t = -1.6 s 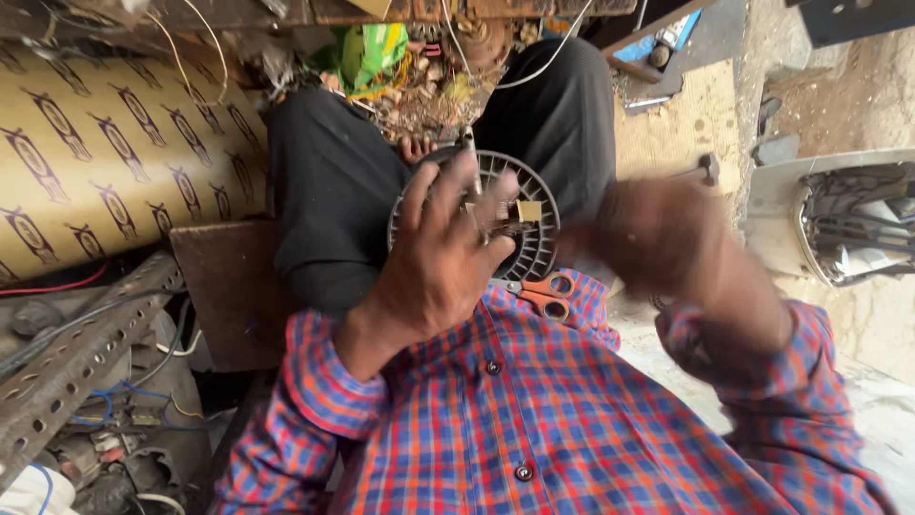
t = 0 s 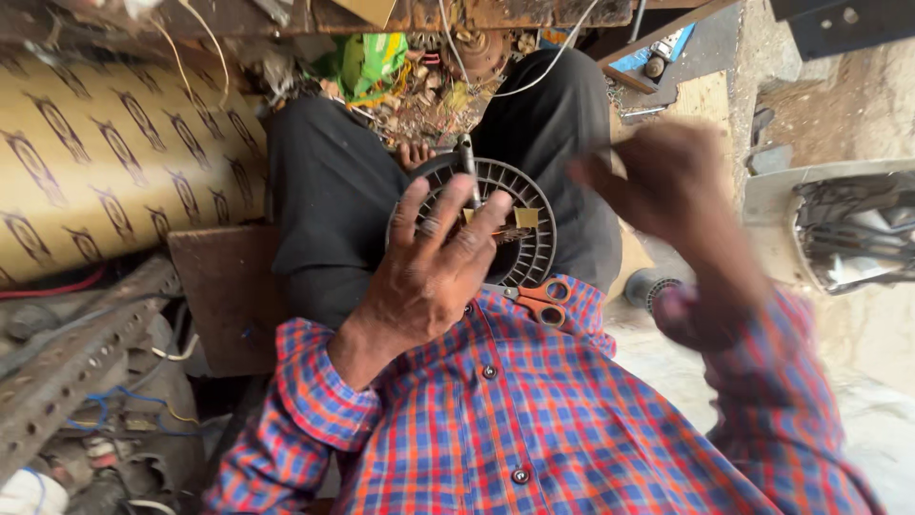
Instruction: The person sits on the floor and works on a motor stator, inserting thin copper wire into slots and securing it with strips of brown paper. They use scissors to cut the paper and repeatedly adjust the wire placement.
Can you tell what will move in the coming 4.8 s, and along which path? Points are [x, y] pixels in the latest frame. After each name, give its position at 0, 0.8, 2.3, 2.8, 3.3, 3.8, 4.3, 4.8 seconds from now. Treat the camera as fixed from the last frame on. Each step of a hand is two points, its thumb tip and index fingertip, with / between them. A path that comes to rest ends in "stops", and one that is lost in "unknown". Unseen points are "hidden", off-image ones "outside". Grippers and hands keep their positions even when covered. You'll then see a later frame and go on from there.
motor stator with metal shaft: [486, 226] [506, 225] [486, 225] stops
thin copper wire: [569, 172] [502, 158] [520, 177] [545, 264] [502, 276] [501, 168] [500, 94] [553, 193]
left hand: [498, 250]/[491, 243] [505, 206]/[505, 193] [505, 253]/[498, 239] [487, 221]/[485, 208] [490, 193]/[492, 183] [507, 179]/[493, 167] [502, 160]/[487, 152] [525, 237]/[520, 232]
right hand: [590, 197]/[625, 202] [520, 153]/[519, 140] [540, 184]/[540, 175] [544, 267]/[529, 254] [525, 270]/[517, 261] [532, 196]/[524, 189] [529, 129]/[527, 124] [571, 184]/[583, 171]

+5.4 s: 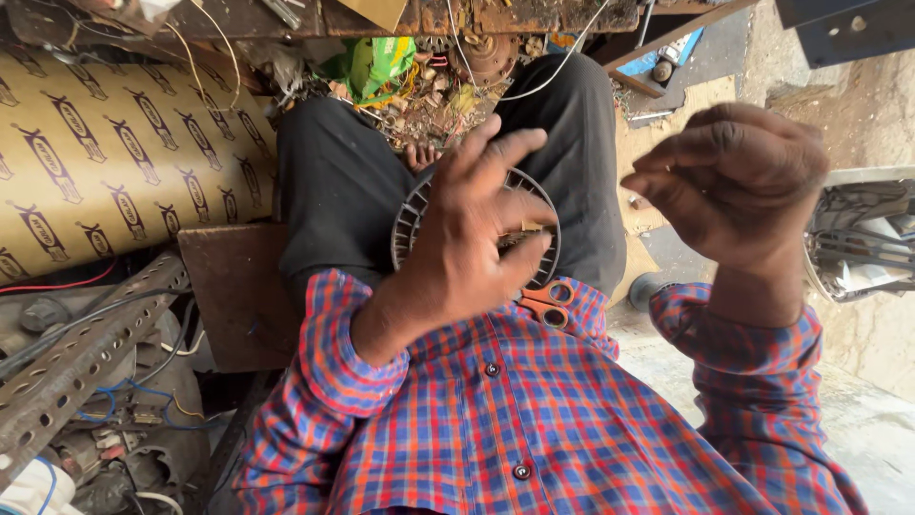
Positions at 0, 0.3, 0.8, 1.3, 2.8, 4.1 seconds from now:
thin copper wire: [618, 185] [560, 204] [628, 204] [506, 167] [552, 248] [563, 224]
left hand: [531, 235]/[531, 224] [503, 258]/[507, 258] [511, 266]/[503, 266] [500, 174]/[484, 167] [495, 229]/[496, 217] [525, 263]/[512, 246]
right hand: [627, 179]/[651, 169] [571, 197]/[585, 183] [637, 190]/[660, 179] [527, 182]/[527, 173] [530, 254]/[538, 249] [570, 217]/[583, 204]

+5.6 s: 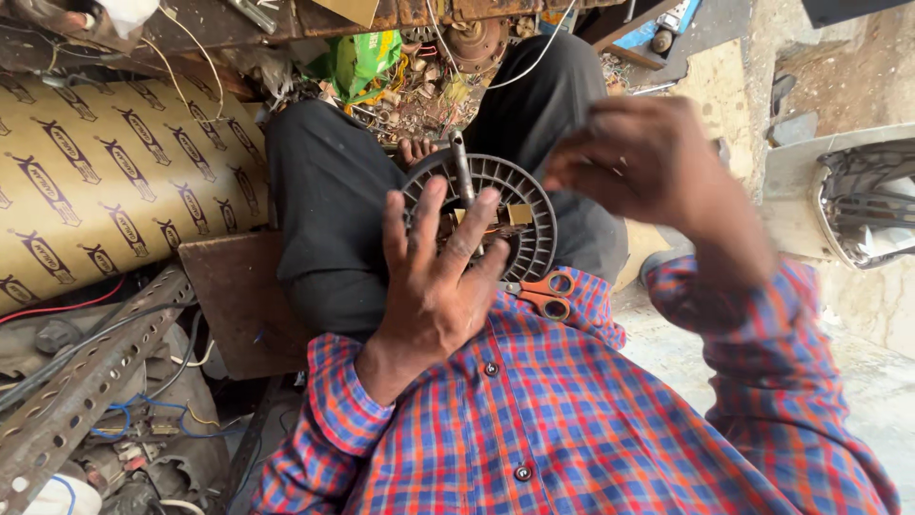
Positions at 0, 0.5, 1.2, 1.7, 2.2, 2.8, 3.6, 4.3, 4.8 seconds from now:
motor stator with metal shaft: [479, 223] [470, 222] [474, 225] [458, 222] [474, 221] [473, 222] [485, 222] stops
thin copper wire: [542, 186] [473, 266] [499, 284] [473, 250] [482, 114] [480, 119] [522, 262] [521, 163] [549, 231]
left hand: [500, 259]/[498, 246] [472, 180]/[471, 174] [484, 211]/[483, 188] [481, 182]/[473, 172] [488, 154]/[469, 151] [490, 163]/[476, 153] [471, 205]/[471, 195] [481, 234]/[481, 222] [487, 227]/[488, 217]
right hand: [542, 189]/[546, 171] [509, 251]/[513, 244] [523, 271]/[523, 266] [516, 245]/[517, 231] [515, 161]/[515, 156] [519, 167]/[514, 162] [534, 256]/[527, 246] [541, 178]/[540, 167] [536, 252]/[518, 238]

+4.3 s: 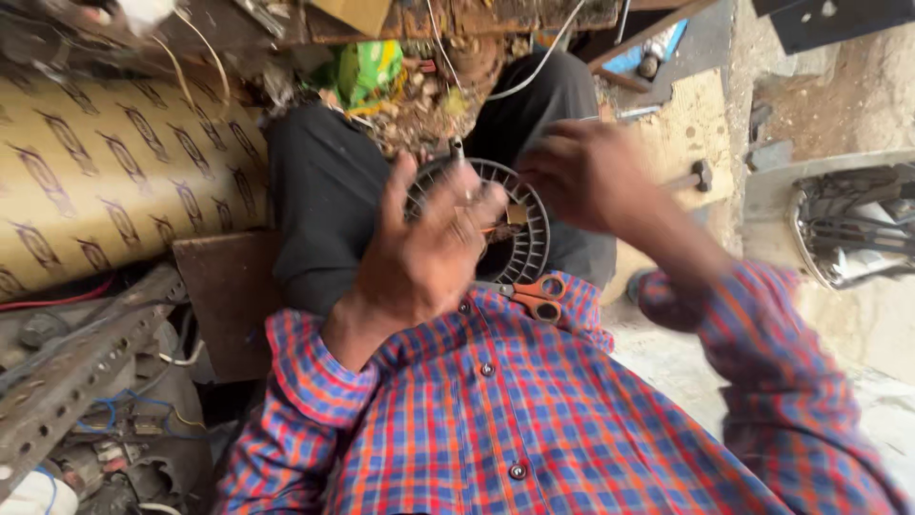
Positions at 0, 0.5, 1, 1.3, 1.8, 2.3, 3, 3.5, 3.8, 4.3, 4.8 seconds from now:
thin copper wire: [518, 172] [544, 235] [500, 282] [489, 143] [510, 175] [541, 214] [507, 162] [532, 228] [490, 98] [494, 156] [538, 179]
left hand: [480, 235]/[480, 224] [486, 228]/[487, 219] [472, 199]/[478, 189] [496, 204]/[488, 196] [492, 238]/[488, 229] [478, 220]/[475, 209] [491, 244]/[496, 226] [479, 226]/[487, 217] [492, 159]/[486, 154] [498, 214]/[492, 189] [479, 228]/[484, 204]
right hand: [537, 187]/[536, 176] [532, 256]/[515, 241] [523, 285]/[515, 277] [520, 151]/[521, 144] [530, 179]/[530, 169] [533, 244]/[518, 227] [531, 165]/[532, 157] [537, 256]/[523, 241] [522, 136]/[526, 134] [520, 154]/[521, 146] [542, 212]/[534, 195]

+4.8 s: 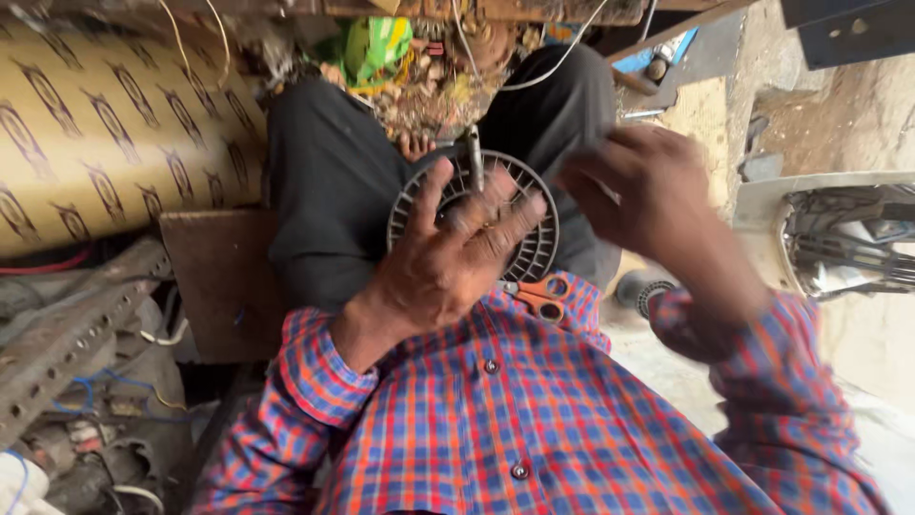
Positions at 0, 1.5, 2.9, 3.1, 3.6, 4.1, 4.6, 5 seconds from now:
thin copper wire: [555, 177] [499, 141] [501, 208] [493, 223] [501, 167] [523, 177] [549, 251] [492, 183]
left hand: [494, 224]/[501, 199] [512, 175]/[501, 161] [496, 251]/[492, 231] [495, 248]/[492, 228] [497, 189]/[481, 181] [501, 244]/[499, 230] [491, 212]/[490, 203] [507, 178]/[493, 165]
right hand: [556, 211]/[549, 194] [528, 177]/[532, 174] [530, 236]/[498, 189] [527, 245]/[492, 219] [518, 166]/[517, 161] [536, 193]/[531, 180] [533, 243]/[539, 235] [518, 207]/[518, 195]

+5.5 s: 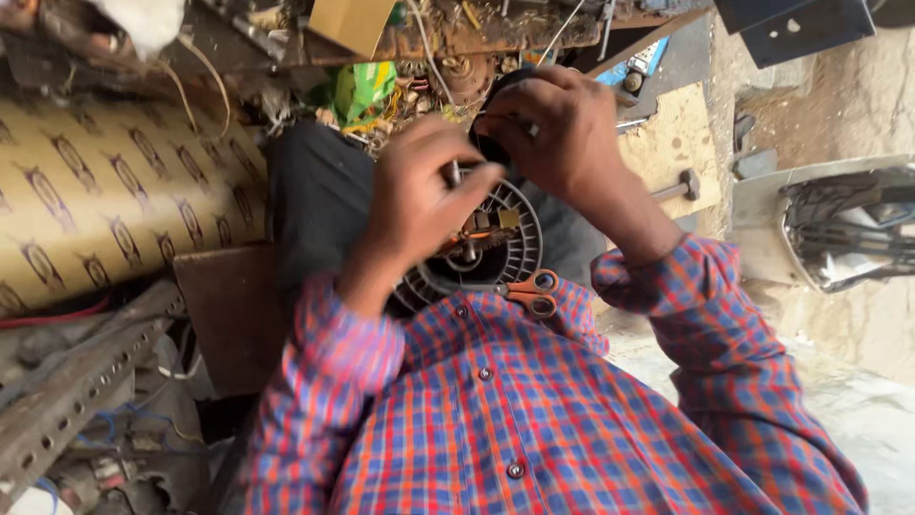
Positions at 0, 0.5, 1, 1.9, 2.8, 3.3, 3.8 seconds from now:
motor stator with metal shaft: [472, 232] [483, 229] [470, 230] [464, 230] [463, 232] [473, 233] [452, 235]
thin copper wire: [476, 120] [480, 159] [501, 186] [472, 158] [527, 182] [503, 297] [473, 243]
left hand: [486, 182]/[470, 174] [479, 213]/[474, 202] [472, 243]/[469, 232] [486, 180]/[475, 168] [479, 247]/[479, 228] [463, 216]/[465, 207] [477, 198]/[472, 187]
right hand: [507, 161]/[502, 155] [505, 172]/[499, 162] [510, 193]/[513, 183] [492, 192]/[492, 184] [521, 196]/[525, 195] [527, 280]/[518, 273] [498, 233]/[506, 228]

